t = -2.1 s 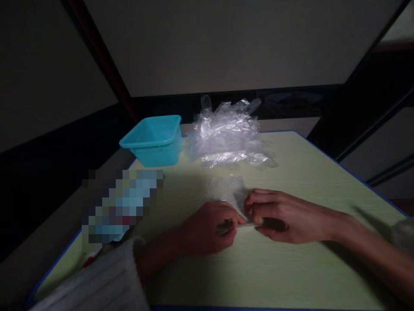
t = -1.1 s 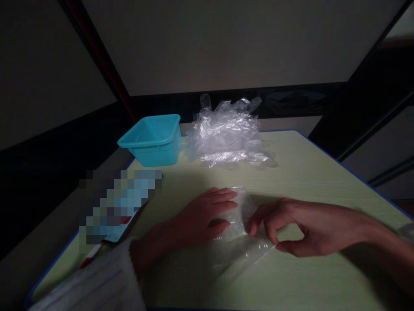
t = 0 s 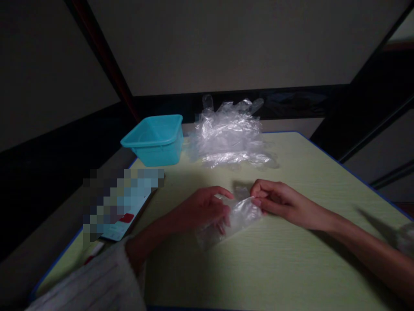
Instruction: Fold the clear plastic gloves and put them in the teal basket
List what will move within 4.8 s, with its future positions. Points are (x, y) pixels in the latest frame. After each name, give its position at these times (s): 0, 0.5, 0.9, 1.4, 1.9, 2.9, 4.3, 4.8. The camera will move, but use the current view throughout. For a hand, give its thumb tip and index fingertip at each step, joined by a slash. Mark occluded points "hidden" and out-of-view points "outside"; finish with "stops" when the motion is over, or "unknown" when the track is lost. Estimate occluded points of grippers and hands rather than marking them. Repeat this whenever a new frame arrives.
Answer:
clear plastic glove: (230, 219) (233, 210) (232, 206) stops
left hand: (238, 212)/(234, 202) (221, 202)/(221, 190) (218, 197)/(218, 188) (215, 193)/(214, 184) (214, 195)/(212, 182) (207, 191)/(207, 176) (248, 224)/(234, 192) (247, 225)/(232, 193)
right hand: (251, 200)/(257, 207) (246, 190)/(251, 196) (248, 186)/(251, 191) (248, 187)/(247, 185) (250, 188)/(245, 177) (252, 187)/(247, 178) (235, 226)/(230, 189) (241, 225)/(235, 187)

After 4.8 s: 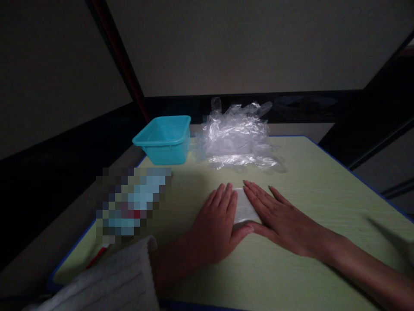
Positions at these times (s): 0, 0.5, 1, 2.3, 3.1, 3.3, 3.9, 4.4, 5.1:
clear plastic glove: (237, 207) (237, 207) (243, 206) (235, 198) (232, 203) stops
left hand: (253, 228)/(237, 195) (246, 227)/(227, 195) (242, 225)/(244, 198) (209, 192)/(222, 180) (221, 201)/(229, 189) (226, 206)/(231, 192) (229, 213)/(231, 192) (228, 209)/(227, 186) (224, 199)/(222, 182)
right hand: (246, 227)/(241, 189) (246, 227)/(241, 188) (261, 195)/(247, 184) (260, 197)/(259, 201) (257, 208)/(258, 215) (254, 227)/(243, 224) (251, 233)/(237, 223) (251, 235)/(238, 227) (251, 229)/(244, 227)

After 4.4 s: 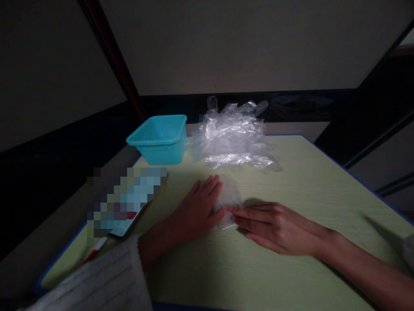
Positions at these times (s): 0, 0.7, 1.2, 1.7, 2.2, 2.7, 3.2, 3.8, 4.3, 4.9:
clear plastic glove: (226, 201) (227, 201) (225, 197) (226, 194) (228, 192) (244, 199) (257, 221) (251, 217) (244, 212) (243, 209)
left hand: (223, 208)/(223, 186) (219, 198)/(218, 182) (229, 231)/(227, 227) (227, 214)/(229, 216) (229, 207)/(230, 213) (234, 214)/(241, 216) (249, 235)/(260, 235) (226, 197)/(223, 195) (235, 197)/(232, 195) (228, 196)/(229, 198)
right hand: (245, 234)/(233, 227) (245, 228)/(239, 227) (244, 217)/(250, 223) (248, 209)/(244, 214) (246, 208)/(241, 210) (264, 194)/(265, 202) (257, 177)/(262, 186) (249, 180)/(254, 189) (246, 177)/(251, 185) (243, 206)/(244, 180)

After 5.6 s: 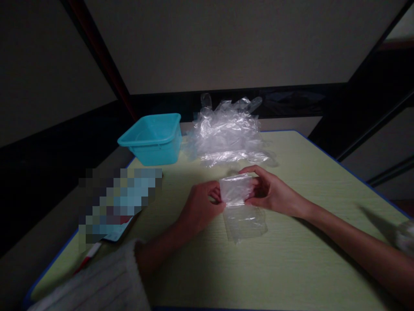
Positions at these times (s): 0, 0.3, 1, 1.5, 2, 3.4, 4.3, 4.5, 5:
clear plastic glove: (242, 206) (243, 208) (246, 220) (245, 220) (246, 219) (246, 221) (245, 220) (242, 220) (241, 220)
left hand: (222, 205)/(228, 199) (221, 204)/(225, 206) (222, 205)/(233, 214) (224, 203)/(231, 216) (223, 214)/(240, 215) (255, 261)/(266, 224) (242, 243)/(243, 203) (243, 258)/(242, 211) (261, 283)/(242, 215)
right hand: (246, 205)/(240, 176) (248, 201)/(244, 183) (249, 202)/(253, 211) (255, 201)/(255, 214) (260, 191)/(254, 200) (254, 190)/(249, 196) (264, 190)/(245, 182) (245, 215)/(231, 191) (238, 226)/(231, 199)

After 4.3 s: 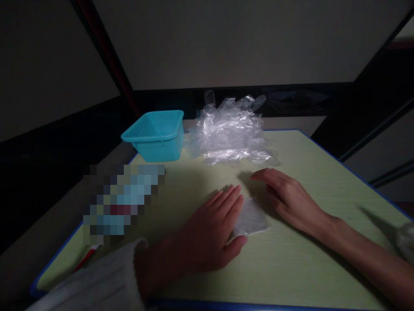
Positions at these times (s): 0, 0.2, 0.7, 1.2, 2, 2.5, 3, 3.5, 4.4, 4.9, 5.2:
clear plastic glove: (247, 218) (244, 218) (243, 218) (243, 217) (247, 218) (248, 218) (247, 218) (247, 217) (246, 208) (249, 207) (250, 210)
left hand: (243, 240)/(245, 201) (244, 254)/(243, 209) (262, 279)/(244, 213) (263, 280)/(244, 211) (232, 218)/(231, 199) (232, 221)/(233, 199) (232, 222)/(233, 199) (233, 223)/(234, 197) (237, 216)/(237, 191) (240, 214)/(249, 200) (243, 222)/(252, 211)
right hand: (267, 189)/(247, 181) (246, 213)/(233, 189) (240, 224)/(232, 197) (241, 228)/(234, 195) (250, 200)/(250, 198) (251, 200)/(252, 200) (251, 205)/(251, 198) (247, 202)/(250, 205) (246, 185)/(248, 193) (248, 181)/(249, 190) (246, 185)/(245, 186)

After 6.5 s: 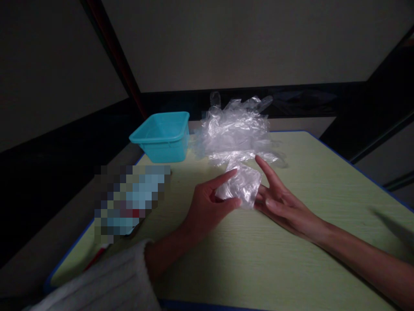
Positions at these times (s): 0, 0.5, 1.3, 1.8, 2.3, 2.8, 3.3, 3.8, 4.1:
clear plastic glove: (239, 186) (243, 190) (244, 191) (248, 188) (250, 200) (247, 204) (248, 206) (247, 204) (248, 198)
left hand: (243, 202)/(236, 172) (248, 207)/(241, 175) (248, 209)/(238, 169) (249, 201)/(237, 174) (236, 187)/(241, 183) (240, 192)/(248, 194) (243, 195)/(247, 192) (227, 175)/(232, 170) (222, 173)/(227, 168)
right hand: (265, 202)/(253, 157) (246, 248)/(245, 187) (245, 220)/(246, 172) (252, 208)/(250, 171) (256, 215)/(237, 199) (256, 219)/(232, 205) (256, 220)/(231, 209) (251, 208)/(239, 186) (250, 204)/(241, 175)

